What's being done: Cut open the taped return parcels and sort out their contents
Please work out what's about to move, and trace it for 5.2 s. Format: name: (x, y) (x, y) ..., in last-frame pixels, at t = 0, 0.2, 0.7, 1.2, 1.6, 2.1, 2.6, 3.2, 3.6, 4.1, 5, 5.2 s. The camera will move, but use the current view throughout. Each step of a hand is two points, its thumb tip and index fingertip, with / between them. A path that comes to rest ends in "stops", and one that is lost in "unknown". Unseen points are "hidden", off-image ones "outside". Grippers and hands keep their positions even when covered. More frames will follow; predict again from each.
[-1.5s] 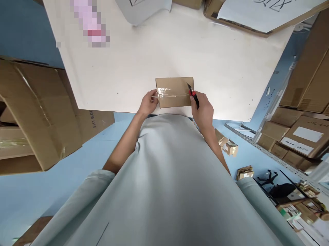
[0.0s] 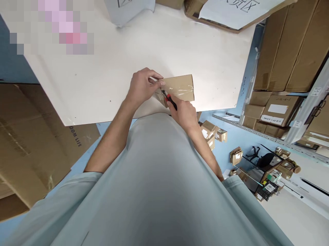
red and black utility knife: (170, 99) (169, 102) (171, 106) (173, 105) (170, 107) (201, 98) (194, 93) (194, 98) (194, 100) (205, 97) (206, 92) (206, 92)
left hand: (165, 81)/(161, 80) (163, 85)/(162, 82) (163, 83)/(162, 81) (163, 84)/(160, 82) (165, 83)/(161, 79) (197, 91)/(192, 87) (194, 89)/(193, 87) (188, 89)/(189, 88) (190, 89)/(189, 89) (191, 91)/(188, 89) (166, 90)/(161, 76) (175, 95)/(167, 80)
right hand: (168, 102)/(167, 96) (169, 105)/(167, 101) (172, 110)/(170, 102) (174, 107)/(166, 100) (174, 110)/(165, 102) (199, 102)/(197, 91) (192, 97)/(193, 88) (196, 105)/(194, 97) (195, 105)/(193, 98) (201, 99)/(200, 89) (194, 84)/(187, 83) (192, 84)/(187, 84)

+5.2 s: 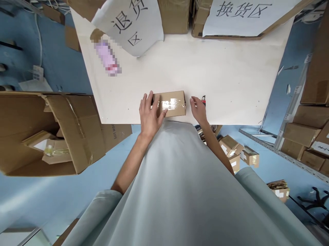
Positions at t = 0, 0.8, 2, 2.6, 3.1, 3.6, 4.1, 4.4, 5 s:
small clear-taped cardboard box: (169, 104) (143, 106) (158, 107) (160, 108) (161, 105) (164, 94) (165, 100) (159, 102) (115, 140)
white foam wrapping sheet: hidden hidden (160, 106) (160, 106) (160, 106) (167, 98) (168, 100) (156, 99) (145, 106)
left hand: (164, 109)/(159, 96) (133, 112)/(132, 102) (154, 107)/(149, 114) (159, 114)/(149, 108) (159, 113)/(150, 104) (169, 106)/(165, 105) (161, 104)/(161, 106) (148, 103)/(147, 105) (142, 103)/(145, 102)
right hand: (191, 98)/(189, 97) (175, 105)/(176, 102) (179, 108)/(181, 114) (182, 104)/(183, 93) (177, 84)/(179, 89) (177, 78)/(180, 86) (189, 90)/(190, 92) (170, 105)/(174, 92) (184, 88)/(188, 95)

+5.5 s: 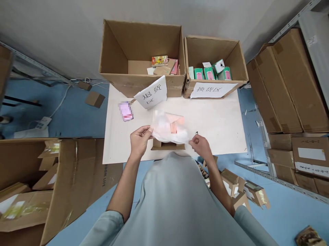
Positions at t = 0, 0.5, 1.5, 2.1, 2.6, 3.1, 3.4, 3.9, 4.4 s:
white foam wrapping sheet: (170, 128) (173, 140) (171, 136) (155, 150) stops
pink illustrated card packet: (172, 124) (173, 125) (200, 123) (186, 123) (178, 124) (185, 122) (183, 123) (178, 123) (180, 121)
left hand: (154, 128)/(152, 128) (156, 127)/(155, 129) (160, 138)/(161, 137) (170, 124)/(167, 125) (168, 121)/(164, 121) (176, 129)/(174, 128) (174, 128)/(173, 129) (170, 124)/(165, 113) (172, 127)/(170, 125)
right hand: (190, 142)/(192, 144) (195, 132)/(194, 131) (213, 124)/(212, 128) (199, 123)/(199, 129) (184, 134)/(181, 131) (190, 127)/(189, 130) (189, 128)/(193, 121) (186, 129)/(186, 130) (186, 129)/(188, 130)

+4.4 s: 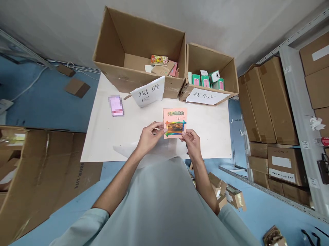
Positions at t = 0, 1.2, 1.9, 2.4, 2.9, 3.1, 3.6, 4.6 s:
white foam wrapping sheet: (157, 150) (157, 150) (157, 148) (158, 146) (170, 145) (170, 145) (173, 147) (164, 146)
pink illustrated card packet: (175, 123) (166, 87) (169, 71) stops
left hand: (168, 129)/(166, 126) (155, 97)/(152, 89) (137, 160)/(132, 140) (150, 147)/(146, 144) (172, 149)/(171, 142) (170, 148)/(170, 140) (169, 143)/(165, 138) (154, 149)/(157, 149)
right hand: (182, 131)/(183, 133) (173, 100)/(173, 100) (177, 148)/(181, 142) (171, 154)/(172, 141) unknown

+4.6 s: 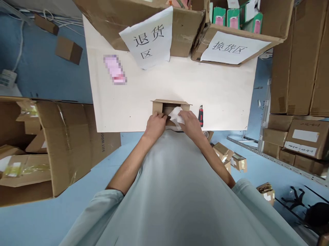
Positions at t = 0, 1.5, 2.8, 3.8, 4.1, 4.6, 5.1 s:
small clear-taped cardboard box: (171, 113) (168, 112) (232, 152) (238, 161) hidden hidden hidden
white foam wrapping sheet: (176, 118) (159, 111) (239, 156) hidden hidden hidden hidden
left hand: (164, 120)/(167, 120) (152, 112)/(151, 106) (230, 147)/(228, 138) (231, 165)/(226, 157) (216, 151)/(208, 143) (137, 158)/(142, 146) (35, 187)/(55, 172)
right hand: (181, 122)/(176, 116) (162, 116)/(160, 116) (243, 176)/(236, 164) (235, 170)/(229, 165) (230, 150)/(223, 146) (170, 146)/(171, 139) (64, 158)/(79, 149)

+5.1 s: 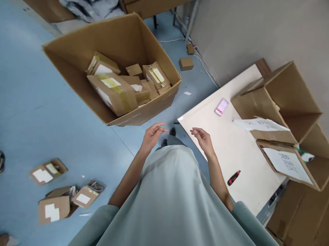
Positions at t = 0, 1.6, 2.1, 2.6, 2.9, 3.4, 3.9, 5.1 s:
large yellow-taped parcel: (113, 94) (106, 89) (199, 90) (228, 149) (224, 147) (222, 139) (225, 142) (225, 142)
right hand: (194, 130)/(192, 129) (117, 71)/(120, 80) (217, 110)/(214, 104) (247, 169)/(240, 164) (234, 171)/(231, 167) (228, 161)/(223, 159) (197, 114)/(194, 112) unknown

